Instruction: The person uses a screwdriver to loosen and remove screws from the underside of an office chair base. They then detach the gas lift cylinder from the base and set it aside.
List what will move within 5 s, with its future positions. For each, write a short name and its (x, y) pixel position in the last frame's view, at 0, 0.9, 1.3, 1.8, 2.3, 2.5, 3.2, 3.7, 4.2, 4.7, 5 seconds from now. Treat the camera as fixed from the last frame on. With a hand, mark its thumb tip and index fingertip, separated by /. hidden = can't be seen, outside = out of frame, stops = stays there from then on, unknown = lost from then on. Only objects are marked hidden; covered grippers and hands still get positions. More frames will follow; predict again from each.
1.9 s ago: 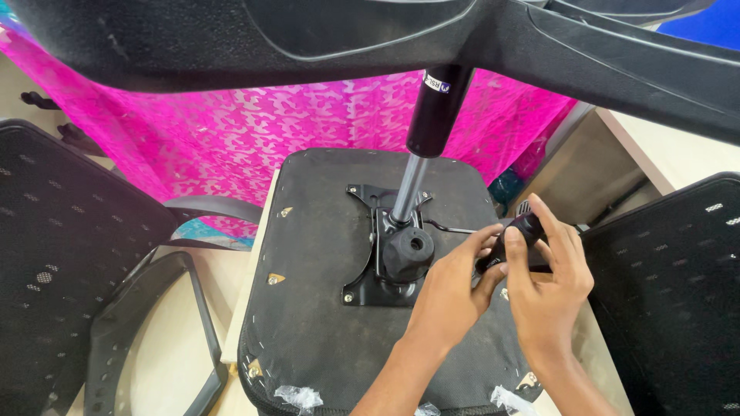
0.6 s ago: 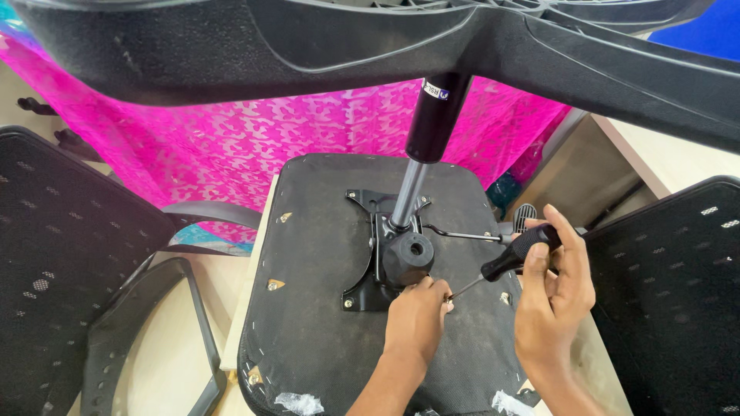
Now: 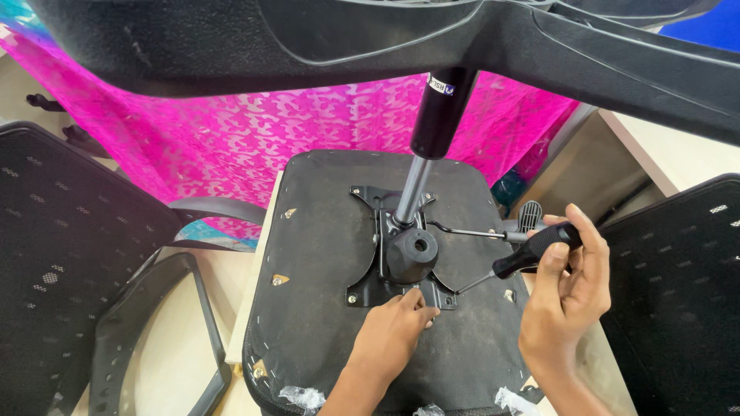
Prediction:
black-handled screwdriver: (517, 260) (469, 255) (379, 266) (371, 264) (360, 252) (357, 250) (366, 255) (364, 252) stops
silver screw: (435, 301) (409, 312) (409, 312) hidden hidden hidden hidden hidden hidden hidden hidden
left hand: (426, 324)/(435, 315) (362, 310)/(353, 313) (347, 305)/(342, 299) (348, 304)/(344, 301) (350, 303)/(343, 299) (350, 303)/(342, 300) (359, 299)/(342, 279) (361, 270)/(349, 233) (369, 265)/(355, 229) (373, 263)/(354, 225) (377, 269)/(352, 222)
right hand: (554, 241)/(570, 210) (500, 242)/(520, 207) (390, 260)/(397, 225) (369, 260)/(374, 225) (342, 252)/(352, 217) (346, 240)/(349, 203) (364, 243)/(369, 194) (369, 241)/(366, 200) (371, 241)/(368, 200) (373, 241)/(370, 200) (369, 243)/(377, 199)

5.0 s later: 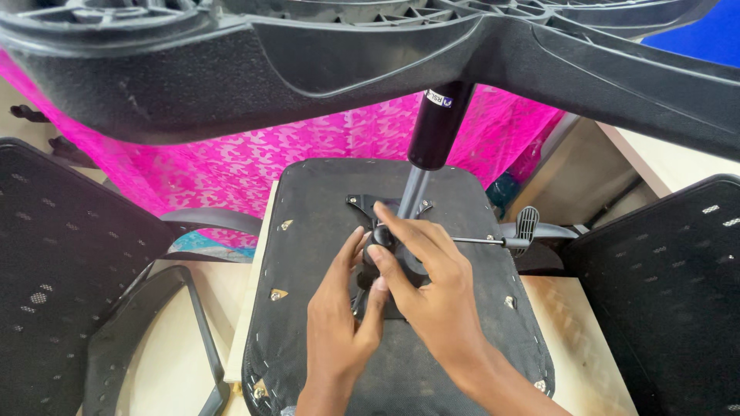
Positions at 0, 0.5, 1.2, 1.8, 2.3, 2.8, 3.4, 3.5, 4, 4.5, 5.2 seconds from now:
left hand: (383, 279)/(357, 233) (382, 274)/(359, 229) (374, 265)/(358, 226) (378, 274)/(360, 239) (382, 272)/(350, 240) (381, 275)/(354, 237) (382, 276)/(365, 237) (378, 269)/(361, 235) (380, 273)/(363, 236) (380, 267)/(363, 228) (387, 274)/(355, 246)
right hand: (375, 255)/(382, 210) (370, 252)/(381, 206) (378, 244)/(370, 205) (370, 257)/(370, 214) (360, 261)/(364, 213) (355, 261)/(355, 221) (374, 255)/(371, 205) (379, 251)/(371, 206) (381, 248)/(385, 194) (380, 250)/(378, 199) (355, 274)/(359, 217)

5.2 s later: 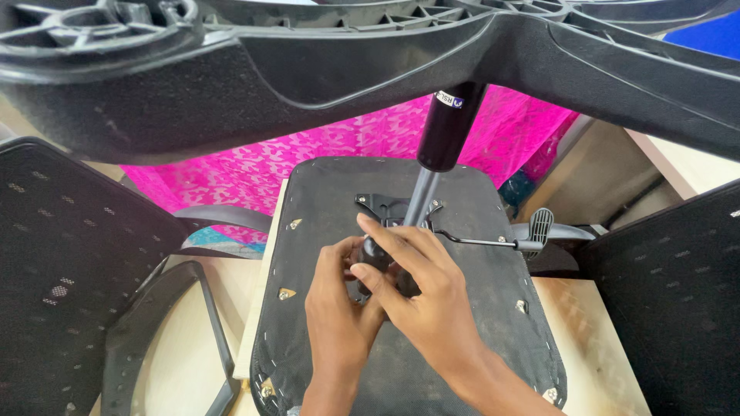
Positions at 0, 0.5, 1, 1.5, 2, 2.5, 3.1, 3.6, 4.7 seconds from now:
left hand: (391, 274)/(359, 245) (385, 271)/(354, 248) (385, 274)/(355, 250) (388, 280)/(352, 258) (395, 276)/(361, 236) (388, 282)/(369, 238) (391, 275)/(372, 242) (389, 273)/(370, 230) (399, 267)/(366, 238)
right hand: (358, 273)/(363, 217) (363, 275)/(368, 220) (370, 274)/(367, 226) (364, 282)/(367, 227) (363, 273)/(368, 223) (363, 277)/(373, 218) (370, 270)/(376, 216) (373, 265)/(379, 214) (379, 258)/(386, 209)

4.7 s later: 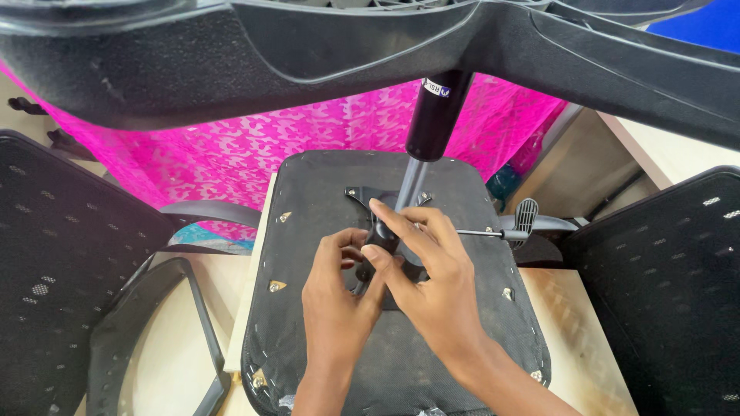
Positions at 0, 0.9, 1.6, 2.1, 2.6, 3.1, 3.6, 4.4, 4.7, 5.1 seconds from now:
left hand: (392, 260)/(359, 231) (386, 265)/(362, 234) (387, 277)/(372, 233) (388, 269)/(376, 232) (393, 271)/(374, 231) (389, 273)/(371, 225) (390, 264)/(367, 226) (389, 263)/(368, 225) (391, 270)/(372, 230) (392, 272)/(375, 226)
right hand: (372, 251)/(379, 202) (371, 255)/(382, 204) (368, 258)/(373, 208) (368, 262)/(371, 208) (369, 263)/(373, 211) (386, 254)/(387, 203) stops

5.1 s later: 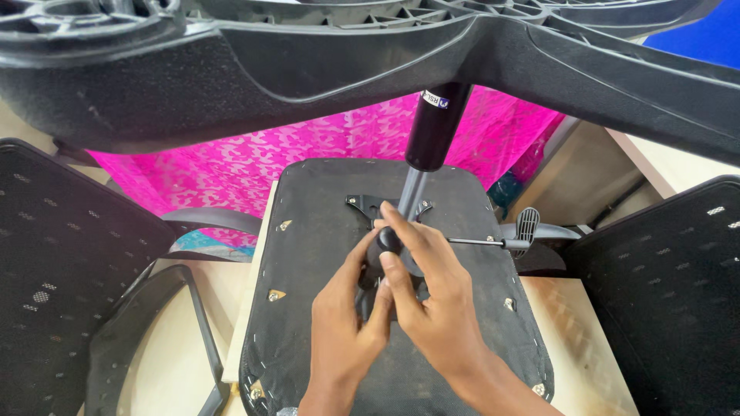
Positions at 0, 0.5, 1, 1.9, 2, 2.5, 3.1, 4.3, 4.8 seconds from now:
left hand: (391, 279)/(374, 232) (392, 266)/(370, 232) (395, 268)/(363, 240) (402, 270)/(362, 238) (393, 282)/(373, 237) (392, 272)/(370, 236) (397, 272)/(362, 241) stops
right hand: (387, 261)/(388, 214) (392, 256)/(390, 210) (381, 260)/(385, 212) (371, 263)/(376, 222) (381, 258)/(385, 214) (391, 262)/(390, 214) (368, 267)/(372, 225) stops

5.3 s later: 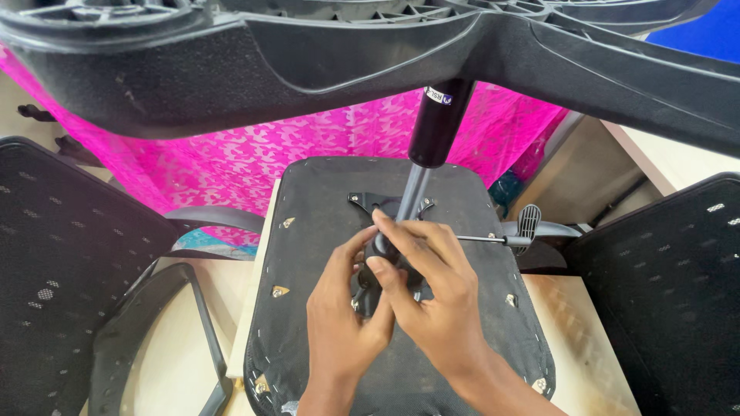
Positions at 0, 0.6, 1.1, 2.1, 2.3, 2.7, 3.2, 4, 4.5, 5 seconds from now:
left hand: (397, 279)/(371, 235) (390, 268)/(364, 232) (382, 275)/(364, 240) (359, 309)/(350, 292) (358, 307)/(351, 302) (362, 306)/(351, 308) (363, 306)/(353, 303) (361, 309)/(353, 297) (364, 312)/(356, 297) (366, 315)/(357, 306)
right hand: (375, 263)/(379, 217) (386, 262)/(378, 222) (380, 254)/(376, 210) (368, 263)/(364, 220) (370, 260)/(363, 218) (362, 266)/(356, 218) (367, 259)/(356, 216) (355, 269)/(354, 219) (366, 265)/(359, 221) (348, 280)/(353, 227)

